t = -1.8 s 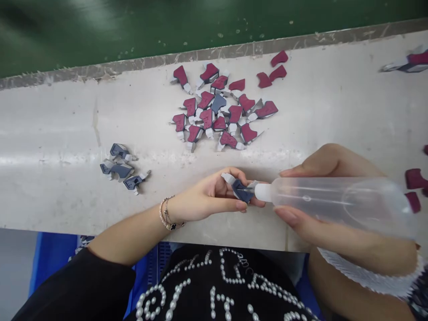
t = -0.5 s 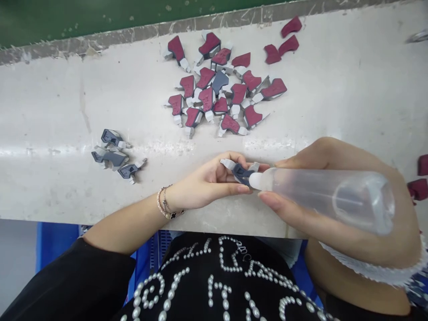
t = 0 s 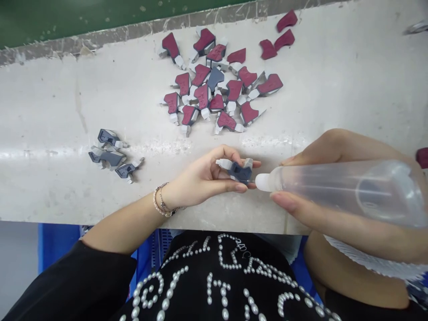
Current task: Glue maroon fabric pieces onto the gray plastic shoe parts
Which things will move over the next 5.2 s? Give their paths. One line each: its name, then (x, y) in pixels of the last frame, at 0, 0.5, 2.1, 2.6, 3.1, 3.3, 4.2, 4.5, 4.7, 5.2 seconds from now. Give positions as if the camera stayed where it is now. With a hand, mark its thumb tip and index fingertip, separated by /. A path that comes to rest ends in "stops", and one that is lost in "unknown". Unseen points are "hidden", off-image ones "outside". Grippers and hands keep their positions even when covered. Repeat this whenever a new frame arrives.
clear glue bottle: (341, 188) (350, 177) hidden hidden hidden (378, 172) (278, 145) stops
gray plastic shoe part: (239, 170) (239, 171) (239, 173) (236, 171) (235, 175) (234, 173) (249, 194) (246, 185) (245, 182) (244, 182)
maroon fabric piece: hidden hidden hidden hidden hidden hidden (348, 162) (306, 196) (265, 205) (251, 190)
left hand: (248, 189)/(242, 167) (245, 189)/(239, 166) (247, 191)/(239, 169) (245, 190)/(230, 167) (246, 197)/(228, 169) (244, 193)/(228, 169) (254, 215)/(243, 192) (254, 205)/(241, 184) (251, 198)/(244, 179) (251, 197)/(246, 182)
right hand: (270, 186)/(299, 186) (284, 172)/(310, 178) unknown

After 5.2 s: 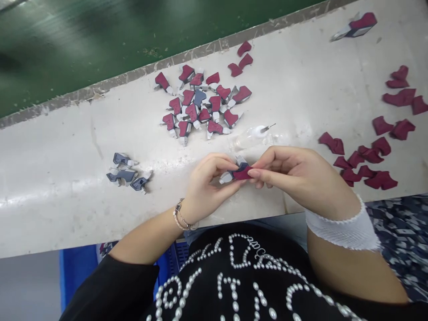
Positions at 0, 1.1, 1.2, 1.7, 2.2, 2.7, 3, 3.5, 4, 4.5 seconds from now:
gray plastic shoe part: (237, 171) (243, 176) (244, 179) (241, 176) (239, 169) (239, 171) (242, 173) (246, 183) stops
maroon fabric piece: (242, 175) (248, 179) (248, 182) (244, 179) (239, 172) (239, 176) (239, 183) (239, 185) (238, 188) (238, 191)
left hand: (246, 183)/(238, 171) (250, 194)/(245, 178) (251, 197)/(246, 181) (250, 195)/(244, 178) (243, 185)/(240, 168) (246, 187)/(240, 172) (248, 189)/(240, 185) (252, 199)/(243, 190) (252, 195)/(239, 191) (252, 198)/(245, 191)
right hand: (245, 174)/(252, 177) (250, 173)/(255, 173) (250, 175)/(251, 177) (247, 169)/(248, 179) (248, 175)/(241, 167) (247, 169)/(248, 174) (242, 178)/(242, 177) (249, 188)/(246, 189) (246, 187)/(238, 183) (243, 188)/(239, 186)

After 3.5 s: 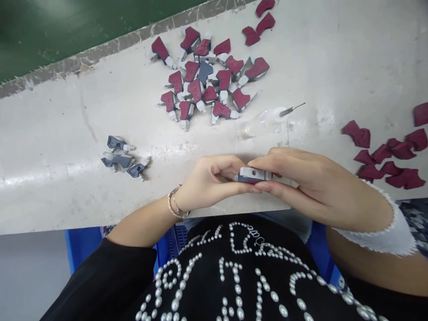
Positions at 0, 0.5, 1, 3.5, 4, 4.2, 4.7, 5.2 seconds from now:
clear glue bottle: (265, 120) (265, 120) (265, 120) hidden (358, 130) (349, 136) (333, 139) (331, 143)
gray plastic shoe part: (253, 175) (251, 172) (250, 174) (200, 113) stops
gray plastic shoe part: (117, 143) (117, 143) (117, 143) (236, 138) (257, 147) (256, 146) stops
left hand: (260, 194)/(250, 183) (261, 190)/(245, 183) (260, 192)/(252, 185) (251, 153)/(243, 133) (265, 162)/(261, 139) (265, 161)/(258, 140) (267, 159)/(260, 141) (267, 157)/(258, 140)
right hand: (259, 182)/(254, 183) (255, 181)/(245, 176) (251, 182)/(246, 179) unknown

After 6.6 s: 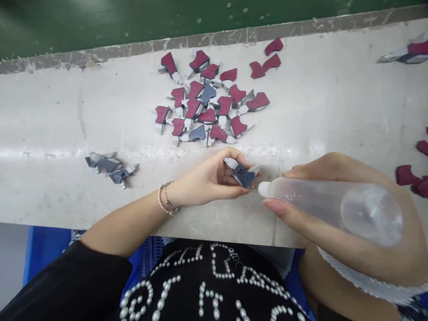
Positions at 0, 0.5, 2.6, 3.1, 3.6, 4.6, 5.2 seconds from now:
clear glue bottle: (334, 205) (344, 199) (276, 166) stops
gray plastic shoe part: (243, 175) (243, 177) hidden hidden (226, 245) (233, 202) (236, 203)
maroon fabric piece: hidden hidden (326, 162) (310, 151) (297, 153) (240, 223) (241, 210)
right hand: (264, 197)/(288, 192) (277, 185)/(306, 191) (329, 162)/(330, 158) (310, 153)/(315, 141) (282, 150)/(285, 139) (247, 221)/(245, 218) (248, 217)/(254, 218)

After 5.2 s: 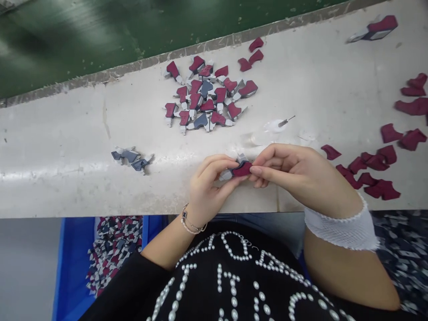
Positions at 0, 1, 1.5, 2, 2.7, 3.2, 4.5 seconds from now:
gray plastic shoe part: (237, 168) (244, 178) (242, 172) (246, 189) (241, 184) (193, 98) (206, 106)
maroon fabric piece: (241, 169) (246, 183) (244, 176) (247, 195) (238, 191) (189, 100) (206, 103)
left hand: (245, 178)/(239, 165) (250, 189)/(248, 176) (249, 188)/(240, 165) (258, 206)/(241, 199) (262, 205)/(249, 189) (217, 96)/(202, 108) (274, 189)/(310, 187)
right hand: (248, 173)/(253, 174) (249, 171)/(251, 180) (251, 175)/(245, 177) (261, 194)/(247, 199) (250, 191)/(238, 197) (335, 118)/(315, 167) (277, 179)/(287, 222)

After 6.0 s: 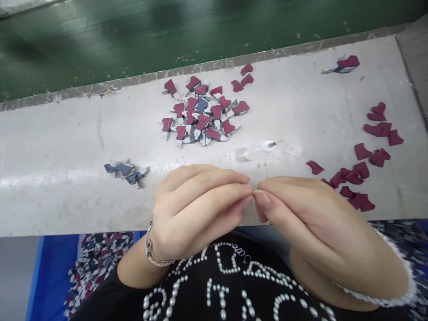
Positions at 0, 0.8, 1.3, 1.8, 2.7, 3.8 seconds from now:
clear glue bottle: (257, 150) (257, 150) (257, 150) (257, 150) (280, 141) hidden
gray plastic shoe part: (124, 169) (124, 169) (131, 168) (138, 167) (199, 152) (203, 156)
left hand: (247, 198)/(259, 196) (145, 162)/(130, 147) unknown
right hand: (252, 195)/(274, 227) (304, 179)/(302, 179) unknown

